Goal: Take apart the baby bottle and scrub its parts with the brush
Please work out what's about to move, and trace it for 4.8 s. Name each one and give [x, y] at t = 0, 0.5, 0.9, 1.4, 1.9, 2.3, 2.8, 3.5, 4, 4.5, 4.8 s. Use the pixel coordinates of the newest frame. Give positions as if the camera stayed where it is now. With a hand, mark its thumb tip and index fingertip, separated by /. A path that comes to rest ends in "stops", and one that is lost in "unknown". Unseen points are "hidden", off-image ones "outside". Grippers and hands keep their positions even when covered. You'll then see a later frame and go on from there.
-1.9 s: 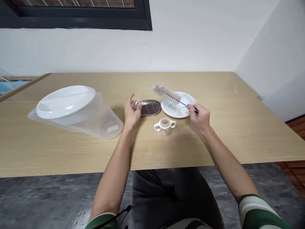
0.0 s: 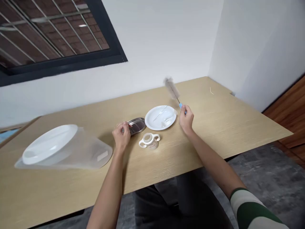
bottle brush with blue handle: [176, 97] [182, 93] [180, 92] [177, 94] [159, 109] [152, 117] [151, 119] [151, 121] [156, 116] [152, 120] [155, 116]
white screw ring: [167, 122] [167, 122] [167, 122] [164, 114] [137, 118] [134, 119] [132, 120] [131, 123] [130, 125] [132, 122] [130, 121]
left hand: [126, 122]/[131, 128] [160, 120]/[160, 120] [165, 125]/[171, 120] [164, 119]/[164, 112] [139, 122]/[137, 115] [133, 122]/[132, 119] [132, 122]/[131, 119] [134, 123]/[134, 123] [130, 120]/[134, 121] [134, 124]/[130, 118] [132, 124]/[128, 119]
right hand: [184, 105]/[181, 110] [184, 105]/[183, 105] [184, 105]/[182, 105] [182, 105]/[179, 106] [168, 115]/[166, 114] [163, 123]/[160, 120] [163, 123]/[161, 122] [161, 126]/[159, 124] [164, 121]/[163, 120] [162, 124]/[161, 122] [164, 122]/[162, 120]

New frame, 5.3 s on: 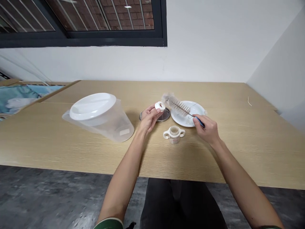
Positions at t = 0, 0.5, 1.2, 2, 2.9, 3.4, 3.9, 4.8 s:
left hand: [161, 110]/[159, 104] [163, 112]/[161, 105] [165, 114]/[160, 103] [162, 109]/[159, 101] [158, 105]/[160, 106] [158, 104]/[161, 106] [164, 110]/[161, 103] [167, 114]/[162, 105]

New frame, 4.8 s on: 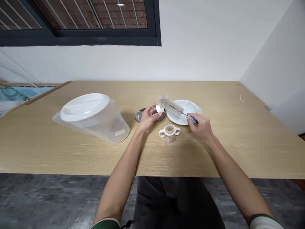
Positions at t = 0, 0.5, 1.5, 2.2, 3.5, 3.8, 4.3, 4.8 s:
left hand: [162, 113]/[157, 105] [160, 110]/[157, 102] [158, 107]/[156, 102] [162, 112]/[158, 106] [161, 112]/[155, 105] [160, 110]/[156, 105] [156, 106]/[157, 109] [153, 105]/[158, 110]

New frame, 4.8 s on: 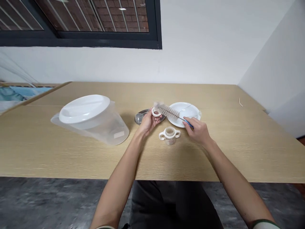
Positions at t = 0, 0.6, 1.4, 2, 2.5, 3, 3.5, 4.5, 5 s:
bottle brush with blue handle: [174, 115] [183, 110] [178, 114] [178, 113] [175, 116] [178, 114] [181, 112] [181, 111] [178, 114]

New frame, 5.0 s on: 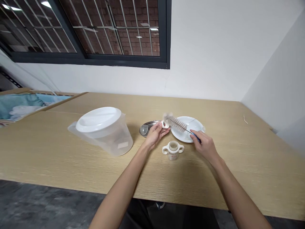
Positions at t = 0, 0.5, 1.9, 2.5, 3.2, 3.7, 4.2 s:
bottle brush with blue handle: [183, 128] [186, 127] [195, 120] [213, 119] [214, 118] stops
white screw ring: [165, 124] [165, 124] [158, 130] stops
left hand: [163, 122]/[165, 123] [165, 125]/[163, 120] [160, 132]/[158, 128] [160, 128]/[159, 128] [167, 127]/[166, 126] [185, 139]/[189, 132] [187, 138]/[193, 133]
right hand: [193, 136]/[190, 131] [194, 135]/[191, 130] [202, 130]/[199, 126] [215, 126]/[214, 126] [216, 126]/[214, 126] [216, 126]/[212, 125] [215, 125]/[211, 124]

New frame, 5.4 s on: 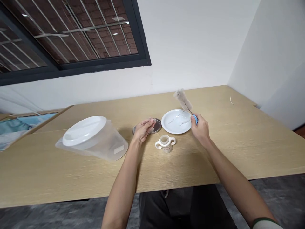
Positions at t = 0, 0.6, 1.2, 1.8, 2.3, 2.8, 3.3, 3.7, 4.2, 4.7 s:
bottle brush with blue handle: [187, 107] [184, 109] [172, 121] [173, 120] [174, 120] [175, 120] [177, 117] [174, 118] [171, 122] [174, 118]
right hand: [192, 116]/[191, 115] [189, 118]/[188, 116] [181, 126]/[180, 125] [182, 125]/[182, 125] [182, 125]/[182, 124] [182, 125]/[182, 123] [183, 123]/[183, 121] [182, 125]/[181, 123] [179, 127]/[179, 124] [181, 125]/[181, 122]

